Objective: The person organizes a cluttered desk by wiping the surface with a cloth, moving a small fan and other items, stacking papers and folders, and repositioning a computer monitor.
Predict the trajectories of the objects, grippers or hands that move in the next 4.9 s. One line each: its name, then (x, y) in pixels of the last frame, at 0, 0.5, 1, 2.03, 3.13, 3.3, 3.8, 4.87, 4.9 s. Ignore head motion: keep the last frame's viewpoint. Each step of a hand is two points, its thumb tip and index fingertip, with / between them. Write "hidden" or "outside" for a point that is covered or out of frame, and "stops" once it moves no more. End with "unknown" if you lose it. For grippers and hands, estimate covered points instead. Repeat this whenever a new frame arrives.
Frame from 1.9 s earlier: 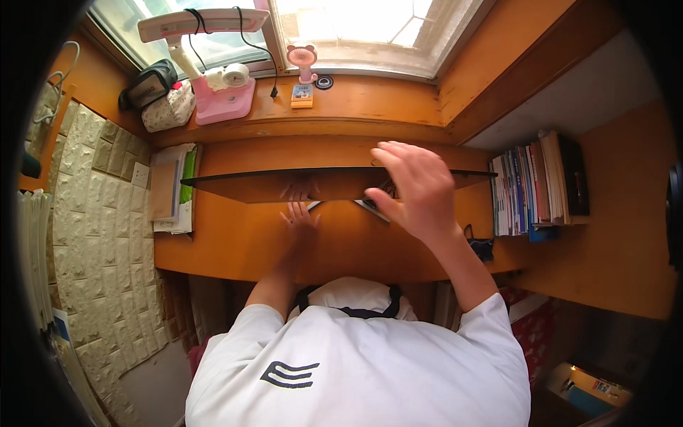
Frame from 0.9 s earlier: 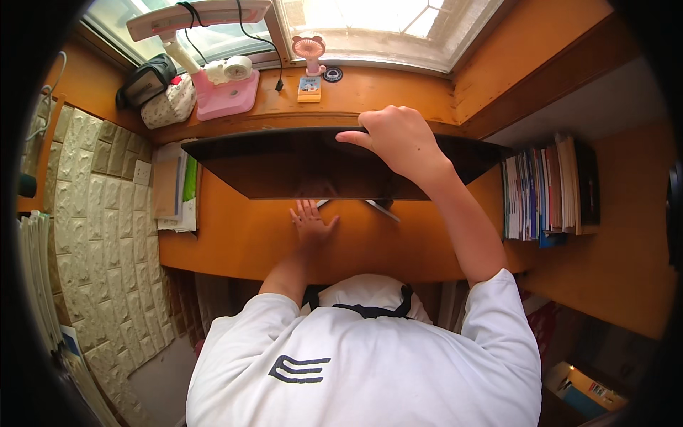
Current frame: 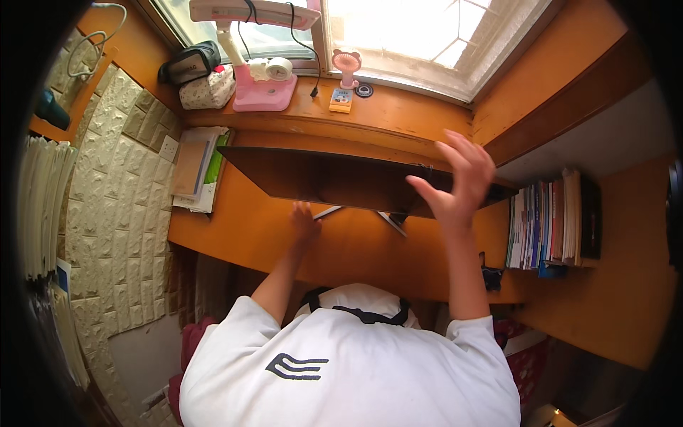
black and silver computer monitor: (356, 180) (351, 179) (303, 140) (319, 136) (313, 146) (313, 146) (305, 166) (307, 120) (306, 118)
left hand: (321, 217)/(304, 201) (231, 155)/(250, 144) (196, 130)/(207, 121) (343, 183)/(332, 170) (187, 190)/(197, 178) (184, 174)/(196, 160) (185, 147)/(188, 145) (187, 126)/(190, 128) (184, 127)/(188, 128)
right hand: (417, 173)/(444, 151) (513, 196)/(509, 190) (467, 156)/(465, 148) (432, 270)/(440, 264) (419, 208)/(395, 213) (421, 193)/(387, 199) (416, 200)/(405, 203) (389, 158)/(385, 161) (388, 155)/(380, 156)

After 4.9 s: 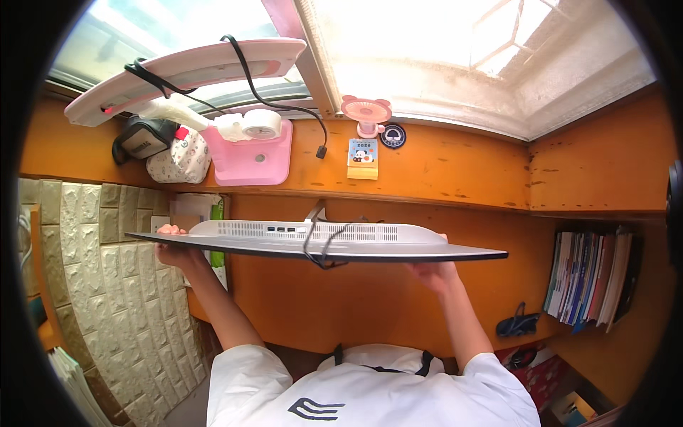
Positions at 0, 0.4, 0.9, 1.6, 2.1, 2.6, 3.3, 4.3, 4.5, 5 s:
black and silver computer monitor: (318, 244) (305, 232) (310, 225) stops
dark blue cloth: (519, 323) (519, 323) (519, 323) (493, 324) (479, 388) (440, 371) (467, 400) outside outside outside
black over-ear headphones: (522, 355) (522, 355) (522, 355) (522, 355) (522, 355) (522, 355) (516, 351) (538, 415) (531, 415) outside
left hand: (163, 231)/(167, 232) (160, 227)/(169, 205) (236, 289)/(239, 284) (402, 313)/(402, 308) (478, 371)/(476, 364) (454, 361)/(455, 364) (473, 383)/(471, 391) outside/(545, 403) outside/(520, 424) outside
right hand: (429, 233)/(420, 236) (442, 230)/(406, 234) (496, 321)/(505, 315) (498, 316)/(499, 319) (502, 384)/(493, 380) (487, 384)/(488, 378) (506, 347)/(497, 353) (534, 409)/(548, 398) (530, 415)/(546, 399) outside

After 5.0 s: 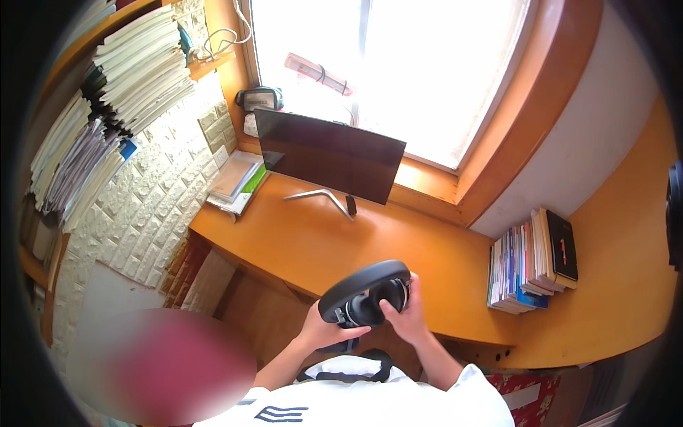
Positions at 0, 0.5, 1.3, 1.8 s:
dark blue cloth: (337, 343) (342, 206) (302, 274) (285, 321)
black over-ear headphones: (366, 295) (365, 143) (369, 158) (369, 158)
left hand: (367, 329)/(360, 296) (359, 187)/(347, 173) (313, 254)/(301, 244) (292, 296)/(287, 292)
right hand: (381, 302)/(397, 274) (399, 127)/(398, 106) (430, 178)/(438, 161) (403, 374)/(406, 369)

